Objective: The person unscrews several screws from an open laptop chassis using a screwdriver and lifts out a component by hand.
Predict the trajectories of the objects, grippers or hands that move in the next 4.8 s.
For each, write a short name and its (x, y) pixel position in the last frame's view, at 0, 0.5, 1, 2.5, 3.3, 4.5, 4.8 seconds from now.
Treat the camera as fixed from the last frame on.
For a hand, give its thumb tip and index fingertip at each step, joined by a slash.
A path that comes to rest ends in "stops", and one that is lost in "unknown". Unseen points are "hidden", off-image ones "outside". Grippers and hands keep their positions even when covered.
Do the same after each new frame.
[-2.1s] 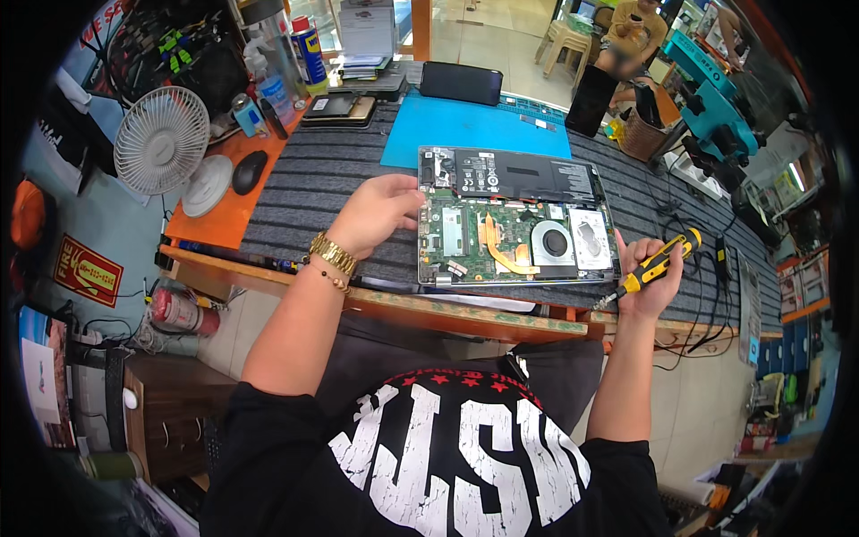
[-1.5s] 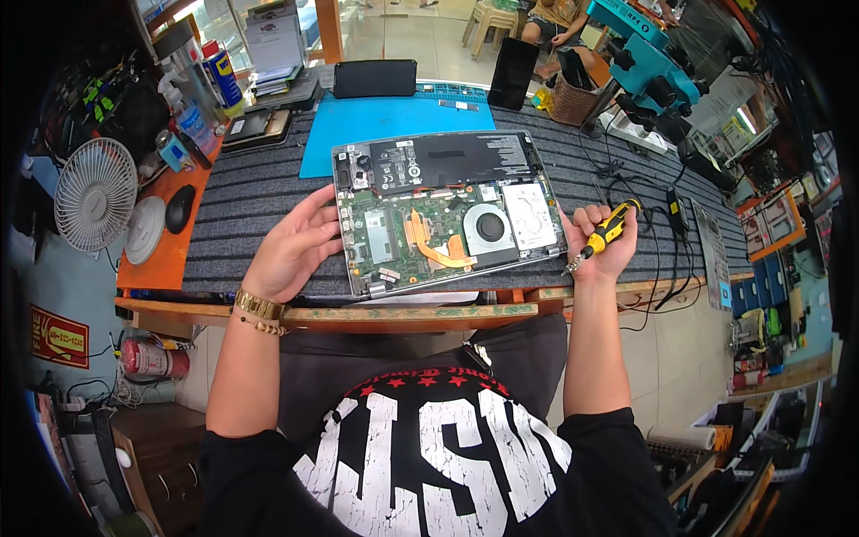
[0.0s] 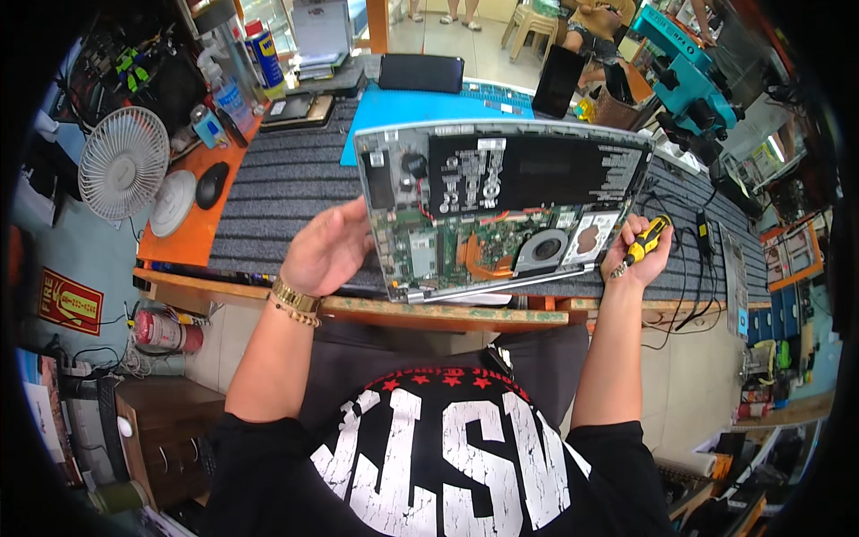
open laptop with exposed motherboard: (499, 211) (491, 207) (491, 214) (495, 195) (489, 205) stops
yellow and black screwdriver: (644, 242) (638, 233) (639, 236) (627, 202) (556, 387) (514, 403) (514, 403)
left hand: (330, 214)/(386, 200) (363, 243)/(384, 199) (427, 274)/(379, 228) (426, 267)/(399, 231) (401, 257)/(395, 217) (403, 258)/(401, 221) (402, 257)/(404, 220)
right hand: (673, 227)/(649, 226) (668, 221)/(644, 223) (666, 221)/(641, 226) (657, 190)/(631, 191) (518, 422)/(560, 365) (467, 414)/(503, 392) (467, 413)/(504, 390)

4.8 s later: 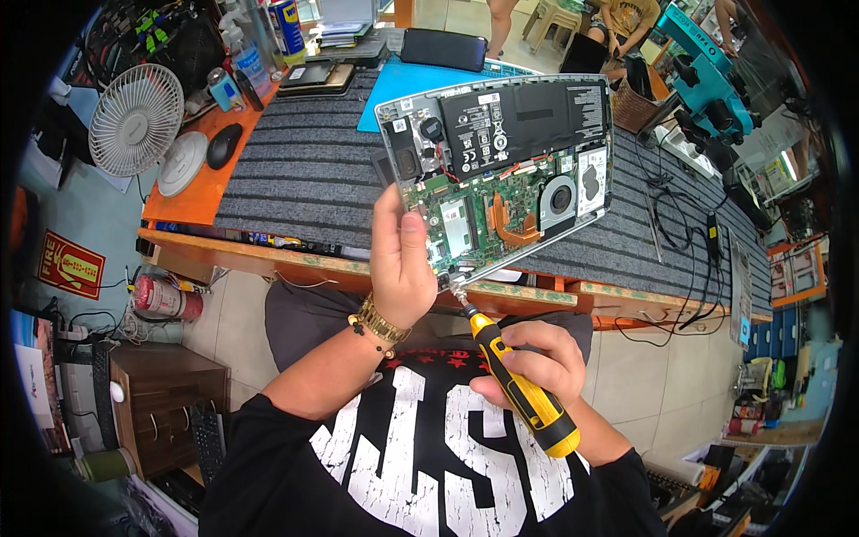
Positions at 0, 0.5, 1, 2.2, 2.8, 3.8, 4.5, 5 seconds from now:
open laptop with exposed motherboard: (498, 172) (497, 173) (495, 173) (496, 175) (502, 176) (512, 183) stops
left hand: (414, 218)/(417, 183) (414, 216)/(415, 179) (412, 215)/(416, 181) (415, 214)/(419, 180) (418, 222)/(417, 181) (428, 238)/(440, 202) stops
right hand: (468, 385)/(508, 362) (466, 377)/(506, 353) (466, 372)/(505, 343) (469, 376)/(510, 341) (469, 376)/(509, 344) (465, 390)/(503, 360) stops

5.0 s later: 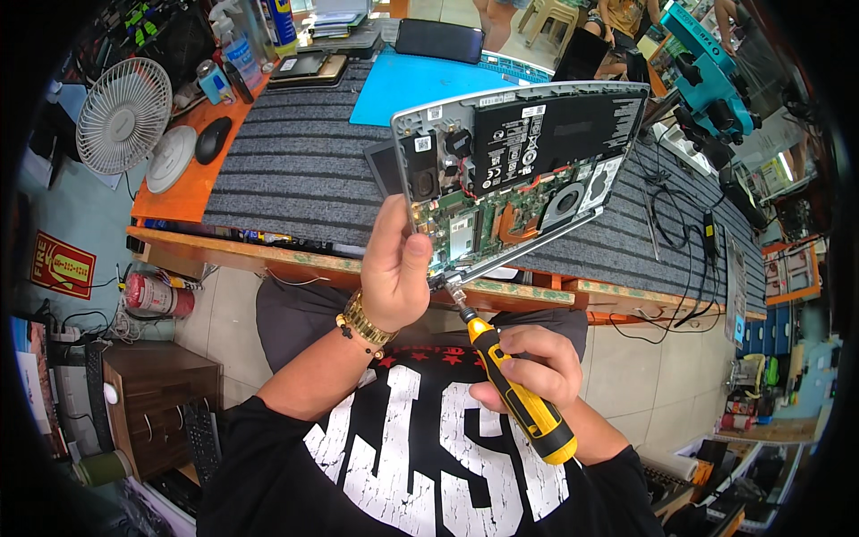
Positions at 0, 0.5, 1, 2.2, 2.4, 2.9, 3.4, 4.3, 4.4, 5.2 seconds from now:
open laptop with exposed motherboard: (513, 181) (509, 180) (506, 176) (500, 170) (497, 171) (500, 169) (498, 172) (502, 173) (504, 173) (490, 181)
yellow and black screwdriver: (515, 383) (514, 383) (515, 384) (667, 291) (667, 285) (658, 245) (652, 232) (638, 213) stops
left hand: (424, 235)/(434, 199) (422, 233)/(430, 194) (418, 226)/(423, 180) (412, 209)/(415, 167) (406, 202)/(411, 164) (406, 205)/(407, 166) (403, 201)/(393, 157) (414, 220)/(401, 161) (416, 221)/(403, 162) (409, 214)/(389, 169)
right hand: (465, 394)/(503, 367) (464, 394)/(503, 369) (466, 397)/(506, 369) (703, 289)/(678, 275) (700, 276)/(676, 269) (675, 211)/(659, 229) (647, 198)/(652, 222) (609, 205)/(616, 174) (605, 208)/(614, 176) (600, 216)/(608, 179)

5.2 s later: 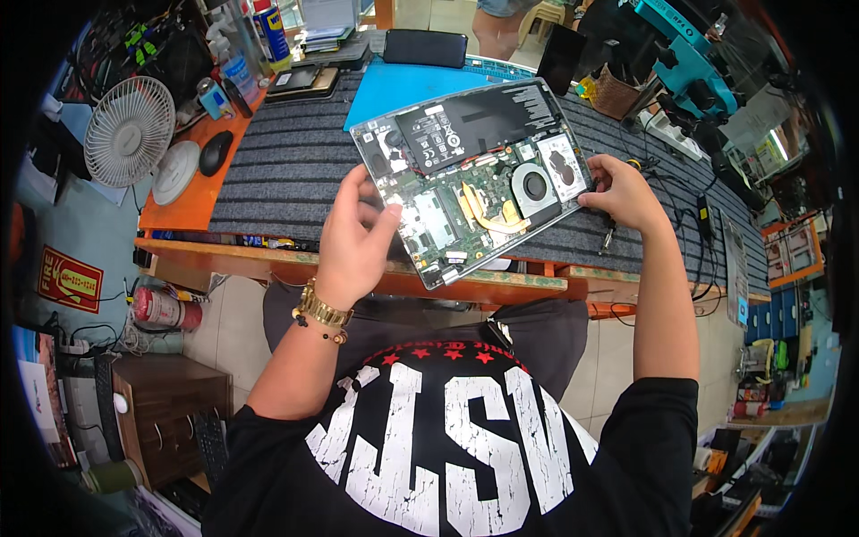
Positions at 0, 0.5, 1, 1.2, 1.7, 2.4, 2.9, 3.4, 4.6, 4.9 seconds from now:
left hand: (396, 209)/(377, 169) (399, 220)/(381, 198) (474, 304)/(464, 210) (470, 295)/(461, 209) (468, 287)/(461, 210) (466, 286)/(481, 225) (465, 280)/(482, 226) (466, 280)/(478, 232) stops
right hand: (586, 203)/(592, 167) (589, 206)/(589, 179) (483, 267)/(485, 263) (479, 264)/(480, 261) stops

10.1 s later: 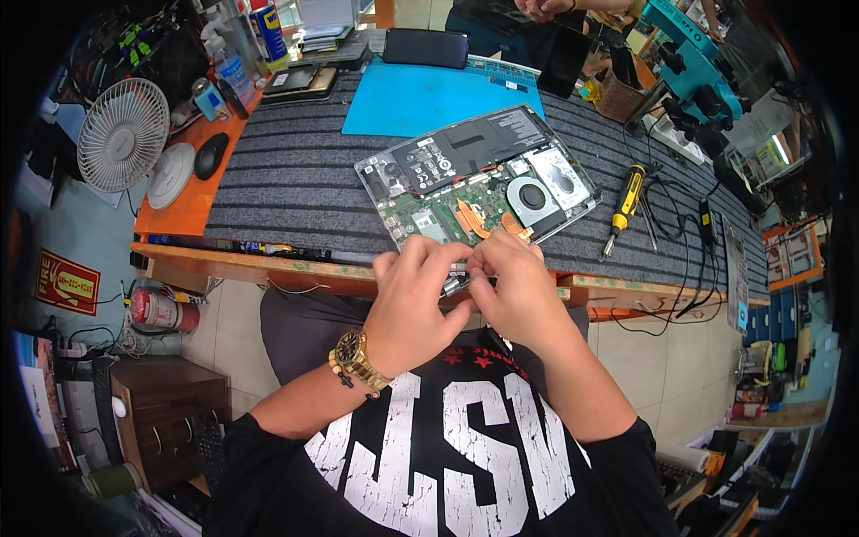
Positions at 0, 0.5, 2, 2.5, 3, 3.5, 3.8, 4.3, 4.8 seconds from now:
left hand: (468, 301)/(471, 257) (471, 305)/(472, 258) (473, 321)/(460, 258) (475, 320)/(461, 259) (470, 318)/(459, 261) (428, 281)/(422, 246) (394, 269)/(388, 241) (436, 302)/(429, 287) (363, 263)/(354, 249)
right hand: (482, 273)/(483, 274) (481, 271)/(484, 274) (483, 276)/(485, 275) (483, 278)/(486, 276) (481, 276)/(483, 276) (479, 278)/(479, 269) (474, 282)/(473, 270) (602, 200)/(599, 179) (594, 243)/(594, 230)

